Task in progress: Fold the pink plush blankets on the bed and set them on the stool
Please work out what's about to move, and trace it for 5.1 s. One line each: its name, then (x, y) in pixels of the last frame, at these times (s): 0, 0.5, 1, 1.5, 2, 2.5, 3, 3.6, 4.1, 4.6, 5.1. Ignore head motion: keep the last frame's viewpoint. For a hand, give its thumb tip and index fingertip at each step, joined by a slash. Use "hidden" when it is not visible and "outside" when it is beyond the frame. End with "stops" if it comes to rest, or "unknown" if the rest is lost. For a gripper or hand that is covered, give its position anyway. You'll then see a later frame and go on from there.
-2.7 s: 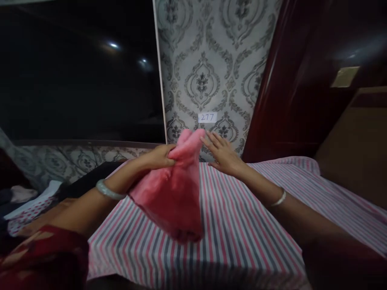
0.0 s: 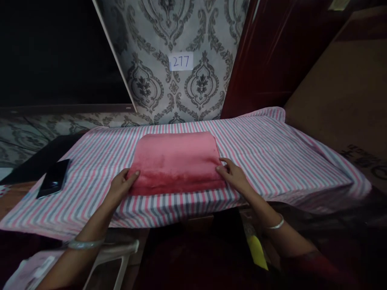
right hand: (217, 168)/(217, 161) (224, 177)/(224, 171) (219, 184)/(223, 182) (214, 182)/(219, 182) (213, 180)/(218, 182) (218, 180)/(222, 185) (231, 168)/(227, 167) (210, 134)/(209, 133) (211, 138)/(209, 134) (207, 135)/(206, 134) (212, 136)/(207, 139)

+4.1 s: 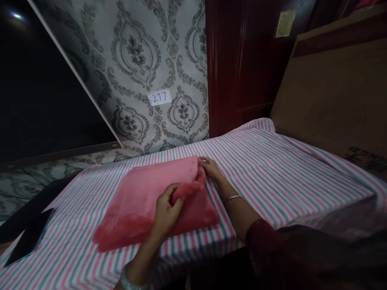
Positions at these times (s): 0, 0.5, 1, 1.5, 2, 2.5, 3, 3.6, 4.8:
pink plush blanket: (157, 201) (158, 202) (166, 201) (172, 204) (170, 203) (168, 203) stops
left hand: (181, 196)/(184, 187) (199, 207)/(205, 200) (188, 214)/(195, 203) (134, 185)/(131, 186) (135, 180)/(132, 183) (134, 173)/(133, 179) (156, 181)/(151, 172) (157, 183)/(152, 172) (178, 235)/(182, 215)
right hand: (199, 164)/(198, 159) (195, 160)/(194, 159) (200, 160)/(197, 164) (195, 165)/(201, 168) (194, 164)/(200, 169) (196, 162)/(200, 165) (177, 178)/(181, 166) (179, 180)/(183, 167) (175, 171)/(173, 164)

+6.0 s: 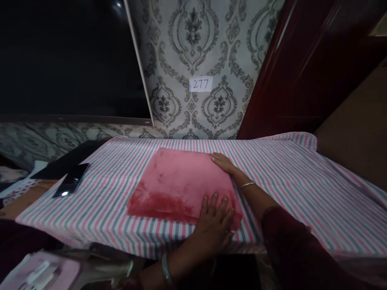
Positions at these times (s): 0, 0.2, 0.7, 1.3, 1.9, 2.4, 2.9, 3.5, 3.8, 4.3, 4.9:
left hand: (233, 236)/(234, 211) (229, 236)/(231, 210) (188, 224)/(190, 202) (188, 224)/(189, 202) (172, 218)/(170, 198) (171, 217)/(169, 197) (172, 214)/(171, 193) (198, 221)/(201, 200) (197, 220)/(201, 200) (225, 222)/(225, 198) (234, 235)/(233, 209)
right hand: (210, 158)/(208, 155) (211, 156)/(210, 150) (171, 182)/(163, 172) (177, 164)/(176, 155) (157, 174)/(152, 165) (161, 157)/(161, 153) (178, 178)/(173, 168) (192, 160)/(190, 154) (195, 155)/(194, 150) (206, 171)/(201, 162) (209, 156)/(207, 153)

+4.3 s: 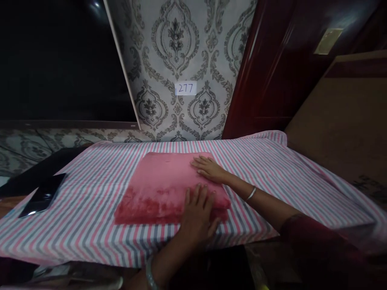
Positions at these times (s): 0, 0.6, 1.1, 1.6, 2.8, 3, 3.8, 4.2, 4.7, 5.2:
left hand: (215, 218)/(214, 195) (224, 230)/(222, 205) (209, 225)/(207, 204) (187, 226)/(186, 205) (164, 218)/(160, 201) (162, 218)/(160, 200) (205, 219)/(204, 197) (206, 221)/(204, 200) (205, 219)/(204, 198) (146, 215)/(141, 197)
right hand: (196, 172)/(190, 164) (198, 157)/(196, 155) (186, 166)/(182, 159) (169, 173)/(163, 165) (150, 164)/(149, 159) (152, 160)/(152, 156) (182, 182)/(175, 172) (192, 156)/(191, 154) (232, 165)/(224, 166) (231, 211)/(229, 202)

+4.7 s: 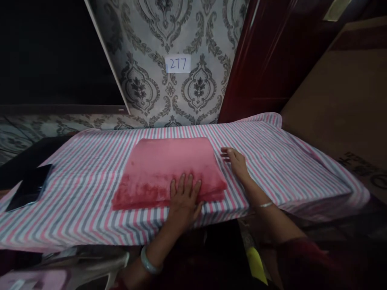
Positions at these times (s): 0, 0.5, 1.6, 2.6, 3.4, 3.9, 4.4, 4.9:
left hand: (202, 200)/(200, 180) (143, 201)/(136, 184) (124, 197)/(123, 200) (125, 198)/(125, 200) (127, 182)/(125, 181) (150, 140)/(147, 129) (153, 155)/(152, 144) (135, 187)/(130, 196)
right hand: (227, 148)/(219, 149) (226, 191)/(224, 183) (218, 194)/(221, 191) (224, 192)/(225, 197) (222, 172)/(224, 180) (191, 147)/(191, 135) (198, 158)/(195, 150) (214, 179)/(216, 186)

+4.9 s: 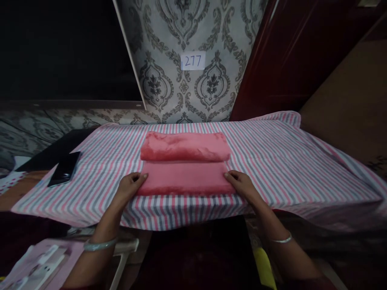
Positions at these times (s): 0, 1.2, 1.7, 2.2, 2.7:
left hand: (149, 174)/(145, 182) (147, 172)/(146, 172) (144, 183)/(148, 180) (143, 176)/(144, 176) (150, 165)/(149, 162)
right hand: (224, 173)/(225, 180) (226, 167)/(225, 174) (229, 184)/(232, 188) (231, 177)/(232, 184) (220, 167)/(218, 169)

